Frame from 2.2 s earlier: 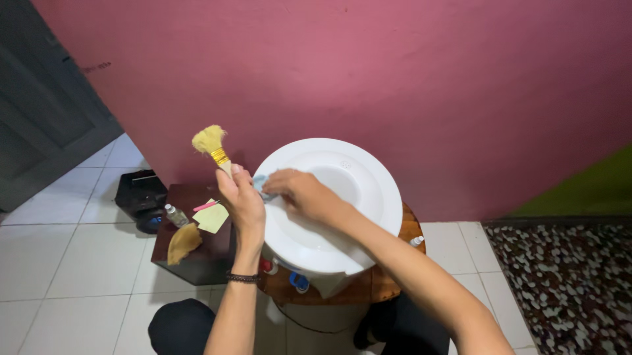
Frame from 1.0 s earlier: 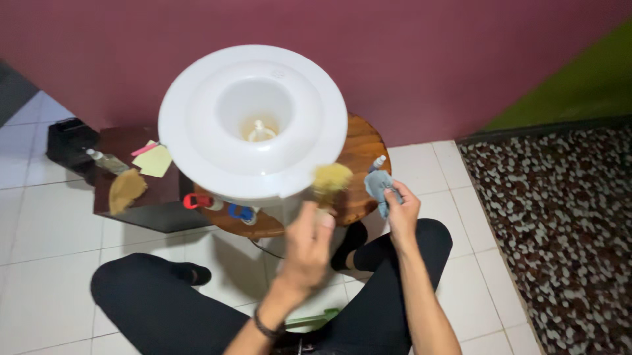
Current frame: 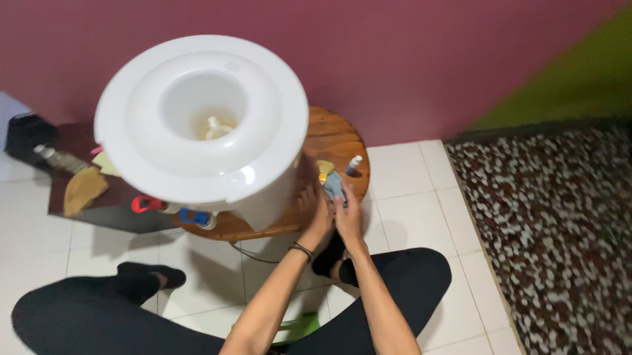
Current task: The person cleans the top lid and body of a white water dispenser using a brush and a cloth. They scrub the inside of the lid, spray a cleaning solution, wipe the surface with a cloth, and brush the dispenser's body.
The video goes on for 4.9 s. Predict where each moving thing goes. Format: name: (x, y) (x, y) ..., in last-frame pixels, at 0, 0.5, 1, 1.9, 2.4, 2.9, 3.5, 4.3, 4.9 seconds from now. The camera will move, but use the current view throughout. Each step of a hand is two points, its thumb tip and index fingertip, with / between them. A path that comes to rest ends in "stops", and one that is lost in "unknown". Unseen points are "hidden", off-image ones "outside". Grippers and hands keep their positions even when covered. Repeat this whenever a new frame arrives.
light blue cloth: (335, 187) (320, 193) stops
clear spray bottle: (61, 160) (61, 160) (61, 160) (46, 208) (275, 190) (308, 182) (322, 172) (324, 142) (305, 56)
left hand: (329, 201)/(314, 176) (223, 251)/(226, 242) (56, 200)/(28, 193) (22, 225)/(43, 194) (210, 203)/(190, 171) (239, 193)/(236, 155) (233, 175)/(235, 151) (167, 151)/(175, 135) (130, 90)/(124, 61)
right hand: (338, 195)/(342, 181) (238, 253)/(237, 249) (113, 234)/(115, 221) (61, 245)/(68, 202) (284, 165)/(264, 163) (325, 146)/(291, 139) (307, 161)/(315, 121) (294, 143)/(307, 106) (273, 61)/(288, 20)

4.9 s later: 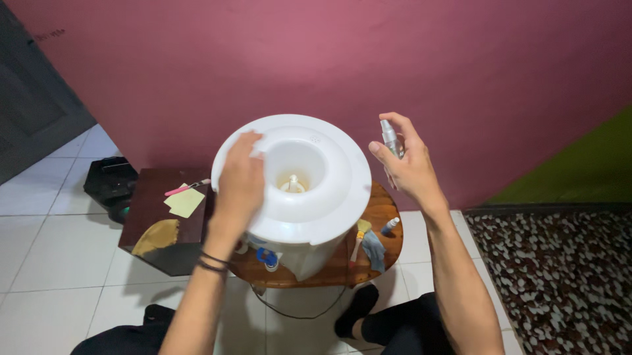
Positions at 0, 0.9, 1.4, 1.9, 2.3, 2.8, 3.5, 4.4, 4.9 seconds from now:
clear spray bottle: (393, 144) (362, 120) (312, 102) (271, 116) (251, 148) (305, 193) (422, 238) (399, 247) (396, 245)
left hand: (259, 157)/(259, 136) (332, 165)/(312, 138) (327, 176)/(305, 150) (321, 192)/(306, 163) (258, 241)/(263, 228) (191, 236)/(204, 225) (323, 270)/(331, 264) (377, 257)/(370, 244) (372, 263)/(372, 248)
right hand: (372, 146)/(382, 119) (338, 121)/(348, 98) (289, 109)/(298, 84) (244, 125)/(248, 97) (228, 169)/(226, 137) (281, 215)/(278, 182) (411, 234)/(408, 198) (387, 244)/(398, 236) (384, 245)/(397, 234)

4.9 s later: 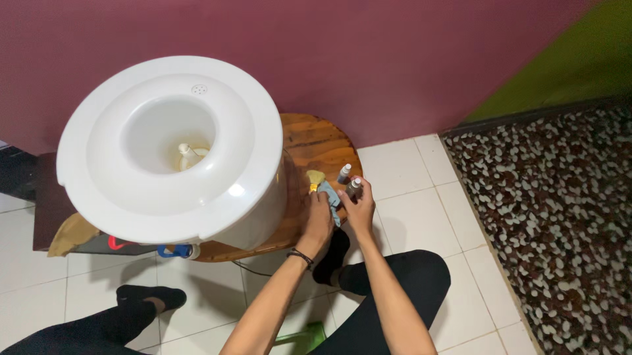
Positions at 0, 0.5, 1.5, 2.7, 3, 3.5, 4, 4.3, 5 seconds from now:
light blue cloth: (331, 199) (340, 221) (238, 200) (136, 213) (83, 123) (73, 165) (200, 59) (170, 70) (129, 222)
left hand: (329, 214)/(326, 198) (329, 226)/(331, 218) (36, 203)/(12, 181) (66, 162)/(80, 132) (73, 167)/(83, 133) (66, 171)/(80, 140) (59, 163)/(74, 135) (60, 165)/(73, 133) (52, 164)/(69, 135)
right hand: (340, 192)/(353, 178) (353, 222)/(358, 207) (228, 245)/(207, 226) (126, 274)/(111, 220) (55, 156)/(58, 117) (66, 211)/(59, 177) (178, 69)/(200, 42) (129, 98)/(155, 58) (143, 312)/(124, 243)

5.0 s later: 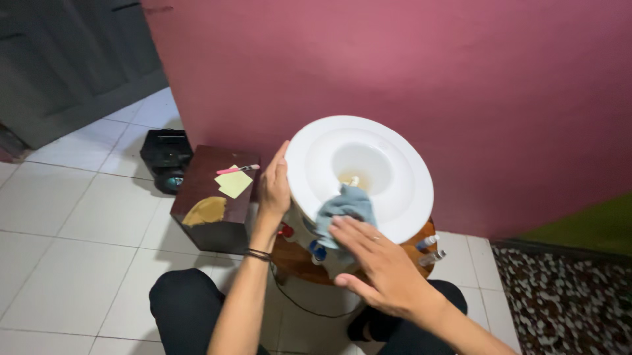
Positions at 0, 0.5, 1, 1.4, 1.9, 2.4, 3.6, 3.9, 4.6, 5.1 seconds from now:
light blue cloth: (346, 214) (410, 201) (331, 206) (381, 217) (414, 186) (335, 207) (311, 187) (313, 150) (400, 176) (386, 155)
left hand: (278, 158)/(285, 144) (296, 141)/(288, 135) (283, 134)/(282, 135) (292, 139)/(285, 136) (290, 137)/(288, 137) (279, 138)/(294, 137) (290, 150)/(296, 139) stops
right hand: (335, 279)/(334, 227) (386, 217)/(399, 190) (300, 227)/(307, 185) (370, 243)/(373, 209) (382, 203)/(413, 175) (311, 249)/(312, 202) (306, 204)/(306, 171) (316, 156)/(315, 134) (405, 191)/(399, 165) (379, 163)/(393, 136)

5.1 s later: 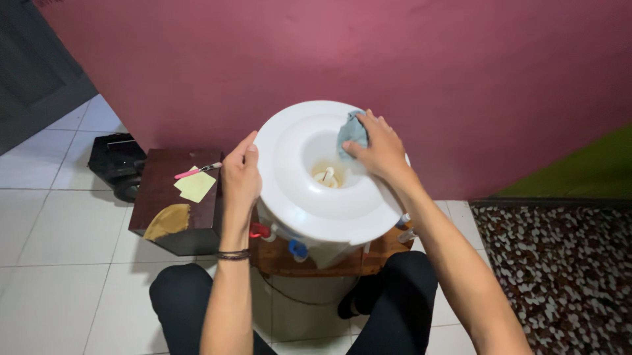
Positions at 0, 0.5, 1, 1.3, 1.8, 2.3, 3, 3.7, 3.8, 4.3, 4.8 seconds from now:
light blue cloth: (353, 136) (383, 165) (363, 144) (377, 170) (354, 147) (373, 164) (364, 147) (363, 146) (360, 138) (363, 142) (338, 124)
left hand: (252, 146)/(254, 136) (268, 132)/(270, 109) (307, 125)/(299, 114) (302, 120)/(298, 114) stops
right hand: (346, 145)/(358, 114) (385, 187)/(382, 162) (348, 155)/(349, 129) (363, 199)/(366, 169) (337, 158)/(342, 129) (350, 188)/(368, 152) (351, 146)/(355, 122) (360, 139)/(356, 124) (355, 133)/(351, 118) (362, 145)/(356, 128) (325, 125)/(318, 108)

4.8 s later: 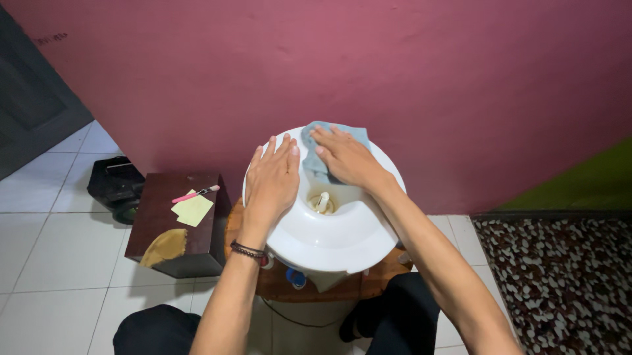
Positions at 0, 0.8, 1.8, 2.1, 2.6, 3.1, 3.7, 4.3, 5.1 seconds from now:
light blue cloth: (333, 149) (301, 148) (342, 143) (374, 181) (349, 244) (353, 161) (357, 228) (365, 223) (372, 231)
left hand: (295, 151)/(292, 141) (248, 140)/(246, 128) (293, 152)/(263, 131) (294, 153)/(268, 135) (291, 160)/(278, 140) (289, 162)/(281, 141) (285, 159)/(276, 139) (289, 163)/(279, 142) (291, 160)/(283, 141)
right hand: (319, 151)/(312, 133) (282, 149)/(280, 126) (347, 135)/(345, 118) (383, 185)/(381, 163) (328, 262)/(355, 221) (352, 155)/(356, 134) (337, 239)/(358, 203) (366, 222)/(387, 195) (383, 234)/(401, 213)

